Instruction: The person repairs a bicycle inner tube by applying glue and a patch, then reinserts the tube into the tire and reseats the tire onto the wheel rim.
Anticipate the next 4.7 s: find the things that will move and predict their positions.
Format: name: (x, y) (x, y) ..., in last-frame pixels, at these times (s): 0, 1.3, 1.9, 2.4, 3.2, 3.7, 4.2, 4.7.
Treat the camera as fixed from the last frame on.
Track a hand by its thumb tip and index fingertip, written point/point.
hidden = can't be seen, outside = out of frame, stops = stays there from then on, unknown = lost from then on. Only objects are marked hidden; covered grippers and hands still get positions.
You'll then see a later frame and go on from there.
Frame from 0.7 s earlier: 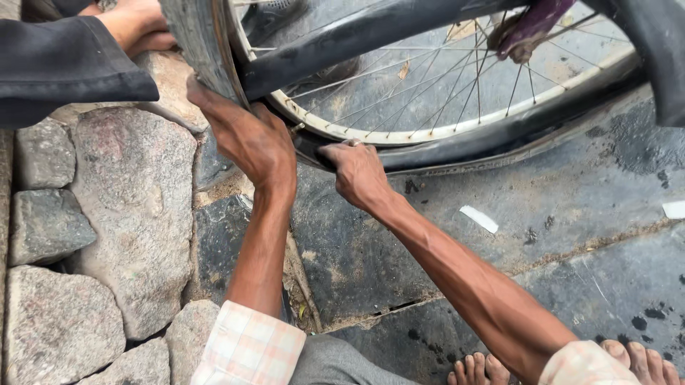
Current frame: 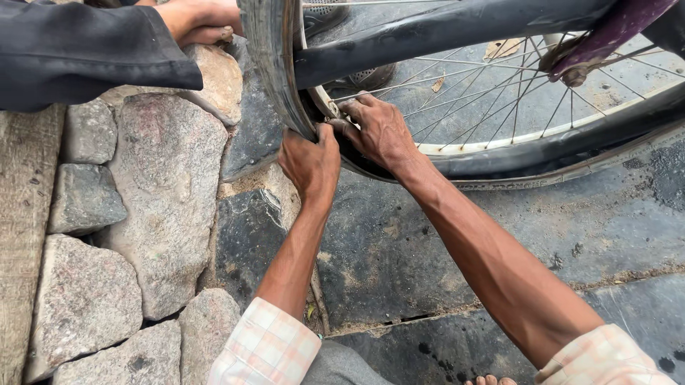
bicycle wheel with black tire: (471, 80) (470, 83) (472, 80) (464, 86) (501, 80) (494, 87) (488, 101) (491, 94)
black rubber inner tube: (482, 163) (489, 162) (480, 162) (468, 166) (489, 156) (486, 162) (474, 141) (464, 129)
left hand: (322, 128)/(310, 129) (319, 127)/(319, 139) (323, 119)/(311, 129) (318, 142)/(308, 131) (391, 182)/(385, 175) (449, 188)/(454, 190) (389, 200)/(388, 197) (413, 198)/(377, 197)
right hand: (335, 123)/(343, 109) (332, 138)/(351, 108) (329, 135)/(348, 109) (317, 118)/(349, 83) (502, 187)/(504, 167) (487, 176)/(492, 161) (501, 129)/(507, 127) (486, 120)/(493, 123)

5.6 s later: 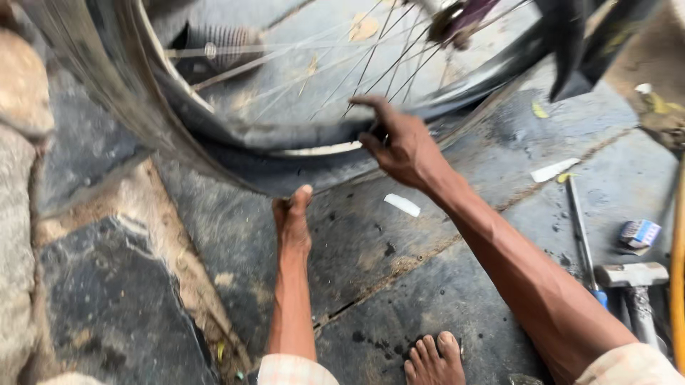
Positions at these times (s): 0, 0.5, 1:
bicycle wheel with black tire: (342, 75) (362, 32) outside
black rubber inner tube: (359, 128) (403, 126) (403, 126)
right hand: (365, 138)/(359, 105) (445, 161)/(448, 136) outside

